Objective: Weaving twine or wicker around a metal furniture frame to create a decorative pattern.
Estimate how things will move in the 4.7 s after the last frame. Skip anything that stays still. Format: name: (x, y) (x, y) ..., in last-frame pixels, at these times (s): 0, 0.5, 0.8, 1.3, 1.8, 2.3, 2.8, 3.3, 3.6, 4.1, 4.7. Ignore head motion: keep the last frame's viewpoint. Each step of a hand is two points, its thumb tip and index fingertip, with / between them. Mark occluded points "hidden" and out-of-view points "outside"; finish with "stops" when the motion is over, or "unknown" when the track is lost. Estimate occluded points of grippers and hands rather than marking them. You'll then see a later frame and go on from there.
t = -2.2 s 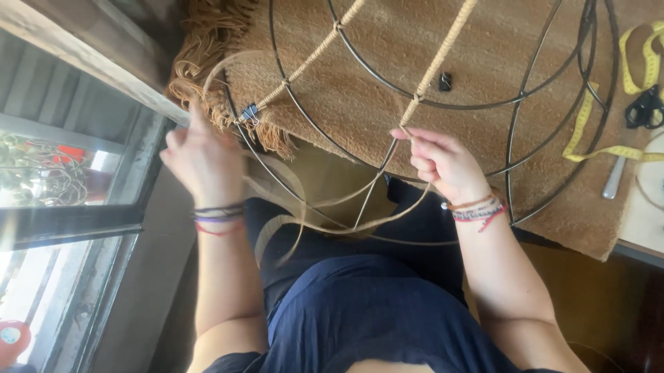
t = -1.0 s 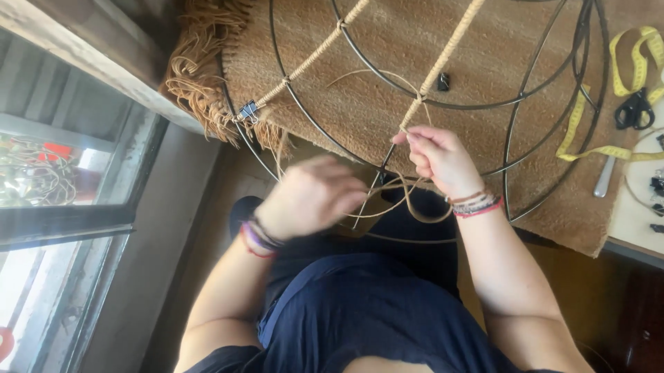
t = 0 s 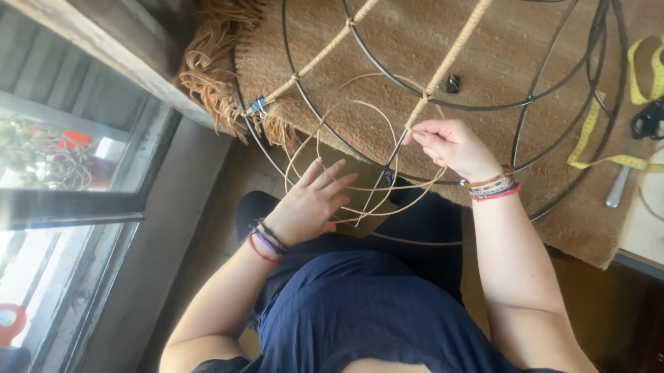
long tan wicker strand: (361, 166) (381, 178) (388, 174) (381, 158) (387, 182) (381, 167) (363, 173) (368, 176) (368, 170) (373, 168) (380, 175)
left hand: (329, 231)/(343, 200) (378, 234)/(378, 228) (375, 141)/(389, 100) (331, 100)/(341, 87) (384, 145)/(398, 103) (391, 130)/(388, 128) (343, 204)/(331, 211) (392, 126)/(418, 100) (380, 110)/(393, 90) (379, 125)/(379, 120) (357, 146)/(364, 112)
right hand: (420, 134)/(408, 133) (422, 129)/(411, 131) (420, 133)/(409, 130) (422, 140)/(418, 135) (427, 133)/(429, 152) (418, 115)/(419, 96) (418, 146)/(402, 145) (419, 143)/(409, 146) (423, 138)/(413, 139) (415, 138)/(402, 138) (429, 145)/(425, 148)

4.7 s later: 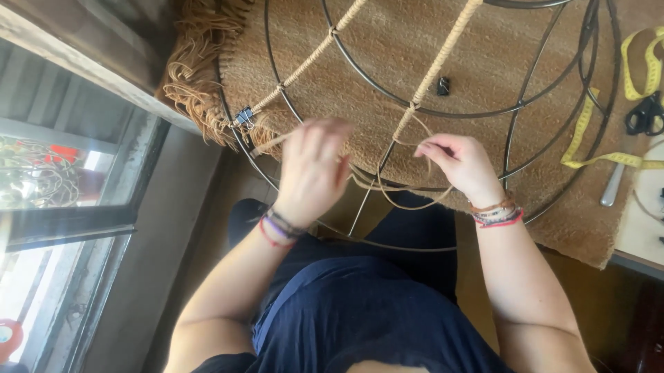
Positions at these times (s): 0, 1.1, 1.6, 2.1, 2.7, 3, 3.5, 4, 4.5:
long tan wicker strand: (373, 181) (372, 166) (381, 185) (374, 190) (386, 197) (379, 195) (372, 183) (375, 185) (365, 177)
left hand: (348, 154)/(354, 121) (392, 217)/(380, 218) (376, 137)/(354, 140) (373, 171)/(363, 163) (384, 177)/(367, 185) (381, 173)/(373, 158) (344, 202)/(322, 194) (377, 166)/(407, 147) (329, 119)/(308, 133)
right hand: (421, 149)/(418, 152) (404, 152)/(391, 154) (407, 149)/(393, 151) (403, 148)/(388, 149) (403, 150)/(389, 153) (404, 146)/(392, 146) (403, 149)/(388, 150) stops

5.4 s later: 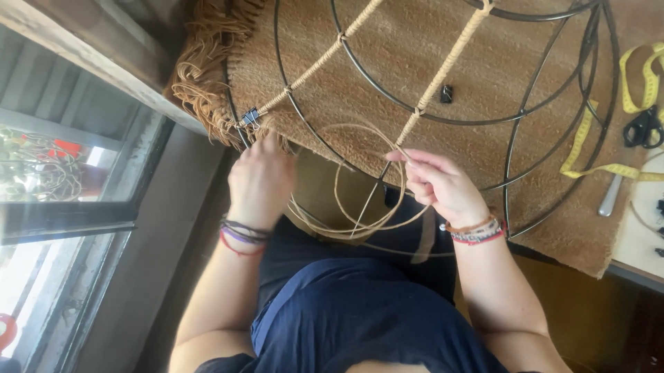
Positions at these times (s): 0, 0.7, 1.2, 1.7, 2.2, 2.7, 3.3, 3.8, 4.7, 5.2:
long tan wicker strand: (361, 189) (373, 200) (365, 199) (369, 198) (391, 200) (377, 157) (377, 157) (387, 156) (378, 194) (374, 203)
left hand: (293, 158)/(271, 134) (360, 149)/(350, 150) (380, 173)/(371, 159) (313, 158)/(295, 113) (387, 151)/(410, 139) (416, 201)/(406, 201) (362, 224)/(359, 134) (382, 158)/(368, 156) (355, 129)/(357, 132) (369, 161)/(383, 128)
right hand: (410, 162)/(390, 153) (429, 157)/(414, 157) (428, 161)/(418, 152) (426, 161)/(411, 155) (408, 136)/(409, 141) (420, 184)/(396, 166) (426, 167)/(433, 180) (423, 168)/(433, 185) (428, 164)/(440, 182) (426, 167)/(439, 186)

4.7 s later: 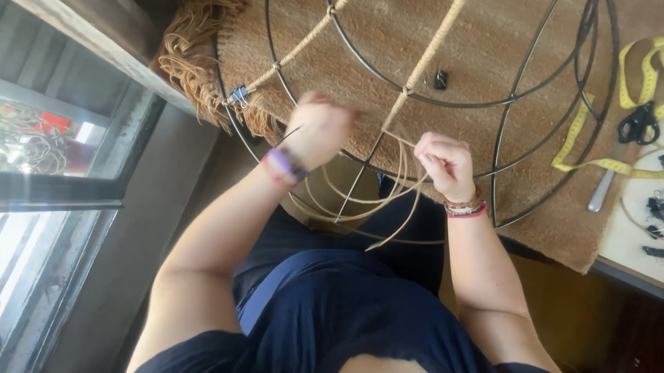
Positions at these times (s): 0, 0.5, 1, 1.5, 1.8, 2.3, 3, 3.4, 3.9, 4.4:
long tan wicker strand: (368, 181) (364, 190) (360, 148) (353, 162) (375, 146) (345, 172) (340, 158) (347, 171) (359, 194) (354, 197)
left hand: (348, 115)/(349, 119) (360, 148)/(375, 116) (353, 150)/(367, 110) (380, 141)/(384, 120) (408, 192)/(406, 192) (261, 160)/(245, 172) (293, 170)/(259, 177) (370, 131)/(372, 129) (360, 123)/(374, 93) (356, 157)/(378, 111)
right hand: (418, 152)/(430, 171) (416, 155)/(429, 175) (419, 155)/(410, 138) (401, 126)/(391, 114) (392, 174)/(381, 153) (419, 171)/(415, 174) (419, 173)/(414, 179) (422, 163)/(423, 180) (421, 149)/(413, 127) (407, 150)/(413, 159)

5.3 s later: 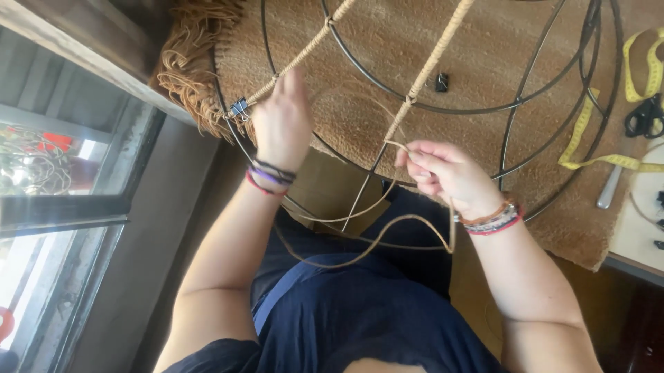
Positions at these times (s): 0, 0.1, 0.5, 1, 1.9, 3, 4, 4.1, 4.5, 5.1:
long tan wicker strand: (358, 192) (358, 177) (350, 158) (348, 162) (382, 215) (394, 202) (356, 179) (370, 191) (357, 181) (363, 161)
left hand: (299, 86)/(297, 70) (345, 120)/(353, 109) (379, 170)/(378, 139) (371, 143)/(366, 145) (363, 155)/(382, 125) (377, 145)/(381, 141) (312, 150)/(313, 137) (343, 140)/(368, 115) (268, 109)/(266, 112) (374, 150)/(385, 138)
right hand: (415, 156)/(402, 162) (399, 144)/(382, 148) (418, 153)/(416, 164) (402, 134)/(404, 120) (421, 175)/(424, 186) (392, 143)/(381, 122) (412, 180)/(413, 188) (412, 182)/(415, 190) (420, 187)/(428, 195) (394, 154)/(402, 165)

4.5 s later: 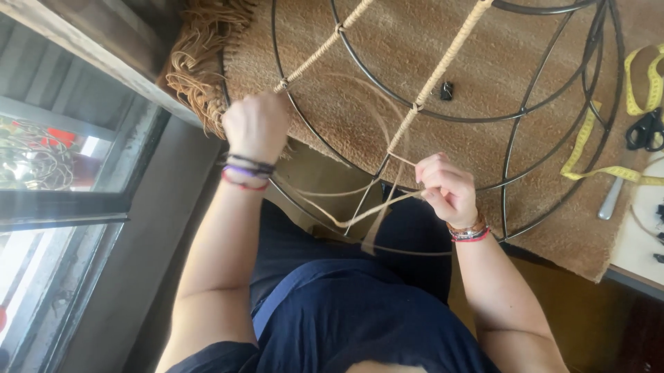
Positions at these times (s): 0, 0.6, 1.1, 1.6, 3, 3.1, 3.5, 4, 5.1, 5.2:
long tan wicker strand: (358, 181) (364, 162) (373, 164) (363, 191) (369, 165) (364, 159) (348, 181) (366, 183) (360, 165) (368, 172)
left hand: (271, 108)/(269, 111) (376, 151)/(386, 139) (402, 222)/(405, 217) (349, 187)/(354, 144) (376, 171)/(367, 178) (391, 205)/(383, 212) (289, 179)/(267, 197) (333, 112)/(336, 111) (377, 165)/(363, 168) (395, 204)/(380, 213)
right hand: (420, 188)/(428, 197) (395, 155)/(403, 166) (412, 194)/(402, 191) (411, 187)/(420, 195) (393, 182)/(392, 160) (396, 191)/(384, 171) (402, 192)/(410, 197) (414, 187)/(421, 198) (395, 171)/(401, 164) (395, 187)/(389, 169)

